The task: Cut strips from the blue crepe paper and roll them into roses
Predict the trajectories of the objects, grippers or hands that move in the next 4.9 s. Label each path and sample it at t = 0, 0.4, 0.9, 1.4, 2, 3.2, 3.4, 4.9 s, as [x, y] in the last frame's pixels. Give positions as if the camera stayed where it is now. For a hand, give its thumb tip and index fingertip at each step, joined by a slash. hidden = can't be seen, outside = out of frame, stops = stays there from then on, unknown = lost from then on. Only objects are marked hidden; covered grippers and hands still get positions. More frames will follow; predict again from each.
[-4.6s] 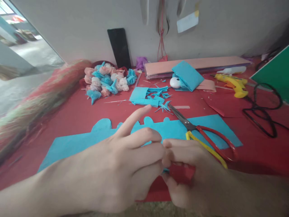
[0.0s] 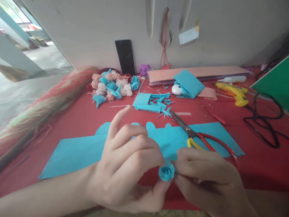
blue crepe paper rose: [166, 172] [163, 173] [160, 175] [178, 160] [175, 172] [172, 186] [167, 184] [164, 157]
left hand: [159, 167]/[166, 165] [155, 170]/[169, 168] [154, 168]/[171, 172] [168, 166]/[168, 176] [167, 170]/[161, 181] [166, 171]/[161, 184] [166, 165]/[167, 184] [165, 161]/[168, 139]
right hand: [173, 170]/[201, 196] [171, 170]/[176, 193] [168, 171]/[163, 182] [177, 155]/[163, 163] [178, 162]/[166, 172] [176, 174]/[169, 176] [176, 171]/[172, 174] [171, 157]/[169, 165]

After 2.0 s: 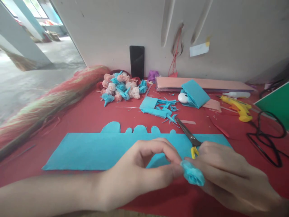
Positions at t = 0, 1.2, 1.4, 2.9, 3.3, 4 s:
blue crepe paper rose: [193, 174] [191, 187] [186, 185] [179, 160] [181, 163] [173, 165]
left hand: [186, 171]/[182, 181] [187, 172]/[183, 183] [186, 167]/[188, 184] [180, 164]/[184, 144] [177, 170]/[188, 150] [167, 175]/[195, 162]
right hand: [196, 166]/[182, 174] [192, 177]/[184, 179] [195, 174]/[187, 177] [186, 161]/[183, 168] [187, 165]/[186, 175] [185, 169]/[181, 174]

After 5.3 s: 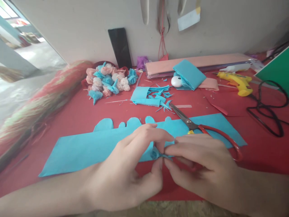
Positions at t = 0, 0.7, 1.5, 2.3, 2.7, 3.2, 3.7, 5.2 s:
blue crepe paper rose: [155, 153] [152, 159] [156, 154] [154, 154] [153, 152] [156, 152] [161, 157] [173, 158]
left hand: [156, 161]/[177, 149] [151, 167]/[176, 157] [156, 156]/[172, 150] [154, 157]/[172, 144] [154, 152]/[171, 146] [154, 153]/[170, 147] [160, 145]/[165, 149] [160, 156]/[165, 163]
right hand: [169, 155]/[170, 165] [170, 161]/[167, 169] [169, 155]/[161, 163] [172, 160]/[162, 154] [169, 154]/[161, 154] [169, 153]/[162, 162] [159, 152]/[159, 166] [168, 158]/[172, 163]

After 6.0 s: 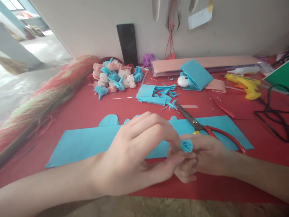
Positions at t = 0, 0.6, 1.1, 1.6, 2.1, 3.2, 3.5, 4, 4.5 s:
blue crepe paper rose: [186, 146] [187, 150] [192, 168] [190, 174] [188, 167] [191, 177] [189, 181] [186, 171] [183, 165]
left hand: [177, 149]/[181, 152] [181, 158]/[177, 165] [184, 161]/[191, 170] [184, 168]/[189, 177] [179, 161]/[185, 171] [182, 173]/[191, 182] [175, 170]/[187, 180] [169, 161]/[181, 168] [184, 167]/[183, 170]
right hand: [182, 150]/[193, 159] [180, 156]/[193, 162] [183, 159]/[187, 169] [188, 164]/[204, 171] [190, 159]/[205, 166] [188, 170]/[195, 168] [188, 176]/[192, 172] [184, 163]/[188, 172] [184, 163]/[184, 170]

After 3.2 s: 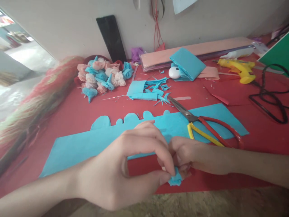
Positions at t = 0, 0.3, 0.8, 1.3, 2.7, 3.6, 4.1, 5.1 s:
blue crepe paper rose: [175, 178] [174, 181] [170, 171] [168, 164] [169, 172] [168, 172] [168, 171] [168, 160]
left hand: [166, 174]/[173, 184] [159, 171]/[169, 182] [153, 162]/[164, 170] [169, 167]/[165, 171] [164, 166]/[170, 169] [163, 165]/[164, 175] [160, 159]/[163, 165] [158, 152]/[160, 160]
right hand: [174, 169]/[181, 166] [175, 175]/[179, 170] [169, 162]/[174, 172] [170, 162]/[169, 170] [169, 162]/[177, 171] [168, 162]/[176, 171] [169, 164]/[187, 165] [162, 148]/[163, 164]

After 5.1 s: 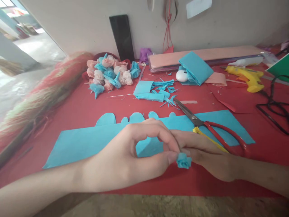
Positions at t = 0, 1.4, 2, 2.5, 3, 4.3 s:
blue crepe paper rose: [183, 160] [179, 160] [178, 156] [177, 148] [175, 145] [174, 141]
left hand: [172, 152]/[176, 160] [175, 152]/[177, 160] [176, 147]/[177, 155] [181, 151]/[179, 147] [179, 146]/[179, 150] [175, 138]/[180, 146]
right hand: [177, 149]/[175, 164] [171, 151]/[178, 162] [171, 148]/[174, 159] [172, 143]/[173, 154] [170, 143]/[176, 161] [174, 147]/[176, 157]

